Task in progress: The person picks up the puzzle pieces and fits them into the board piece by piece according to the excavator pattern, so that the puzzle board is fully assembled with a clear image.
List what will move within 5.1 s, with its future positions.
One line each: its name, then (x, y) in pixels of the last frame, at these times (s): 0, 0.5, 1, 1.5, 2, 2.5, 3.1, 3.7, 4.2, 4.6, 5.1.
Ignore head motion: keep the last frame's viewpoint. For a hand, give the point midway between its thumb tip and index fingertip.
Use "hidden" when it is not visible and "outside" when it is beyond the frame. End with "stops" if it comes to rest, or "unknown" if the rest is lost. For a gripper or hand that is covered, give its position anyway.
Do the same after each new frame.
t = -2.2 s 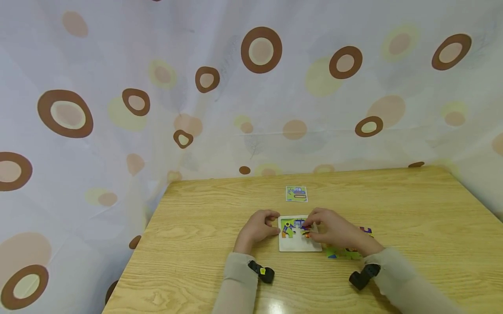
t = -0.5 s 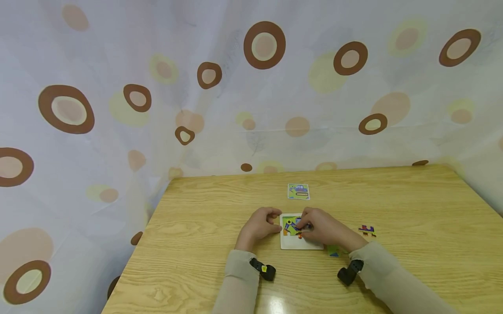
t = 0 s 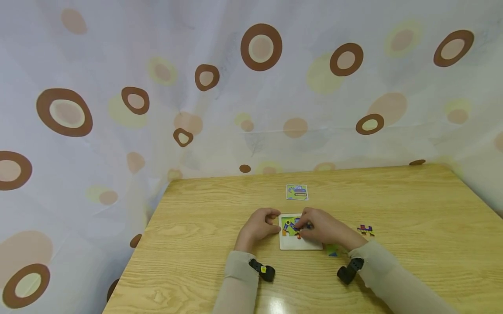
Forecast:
purple and red edge puzzle piece: (365, 229) (365, 229) (365, 229) (365, 229) (365, 229) (366, 229) (366, 229) (366, 228) (349, 222) (335, 225) (316, 227)
right hand: (301, 227) (310, 225) (328, 218) (346, 218) (363, 224) (367, 228) (367, 228) (367, 227) (351, 222) (337, 225) (321, 226)

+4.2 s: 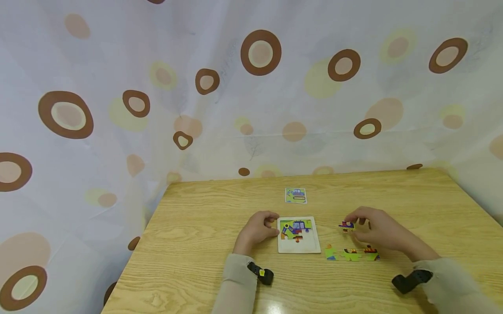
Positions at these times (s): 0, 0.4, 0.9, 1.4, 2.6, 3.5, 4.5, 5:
purple and red edge puzzle piece: (347, 226) (333, 229) (315, 230) (307, 232) stops
green and blue corner puzzle piece: (331, 254) (331, 254) (331, 254) (331, 254) (331, 254) (331, 254) (325, 246) (305, 242)
right hand: (349, 225) (335, 228) (319, 230) (311, 231) (313, 230) (329, 248) (327, 241) (307, 237)

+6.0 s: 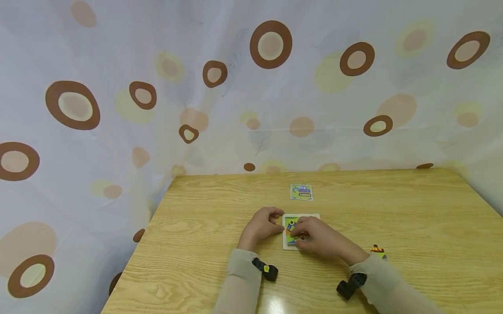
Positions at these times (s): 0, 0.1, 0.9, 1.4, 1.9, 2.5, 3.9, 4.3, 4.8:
green edge puzzle piece with track pattern: (358, 255) (358, 255) (358, 255) (358, 255) (358, 255) (358, 255) (358, 253) (354, 249) (336, 240)
right hand: (297, 237) (297, 237) (296, 237) (295, 238) (299, 235) (324, 229) (356, 248) (351, 245) (336, 238)

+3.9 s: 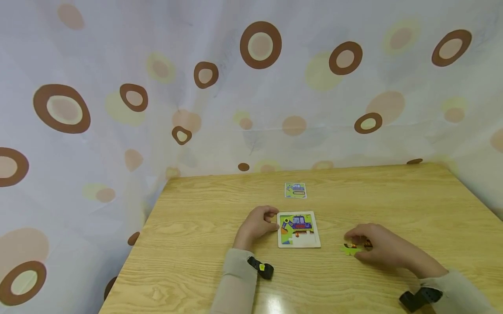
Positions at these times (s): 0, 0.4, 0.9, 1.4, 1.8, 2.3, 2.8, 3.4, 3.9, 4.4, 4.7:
green edge puzzle piece with track pattern: (351, 249) (347, 244) (330, 236) (313, 231) (302, 232) (298, 236) stops
right hand: (349, 243) (345, 241) (330, 234) (314, 230) (306, 230) (301, 234) (301, 235) (300, 236) (300, 236) (316, 223) (332, 221)

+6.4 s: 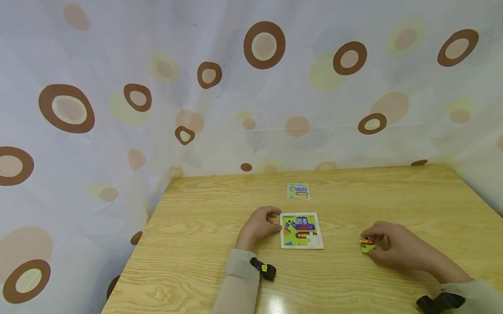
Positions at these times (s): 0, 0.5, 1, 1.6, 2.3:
green and orange corner puzzle piece: (368, 245) (350, 238) (332, 237) (316, 238) (313, 238)
right hand: (364, 241) (348, 235) (330, 234) (316, 238) (313, 238)

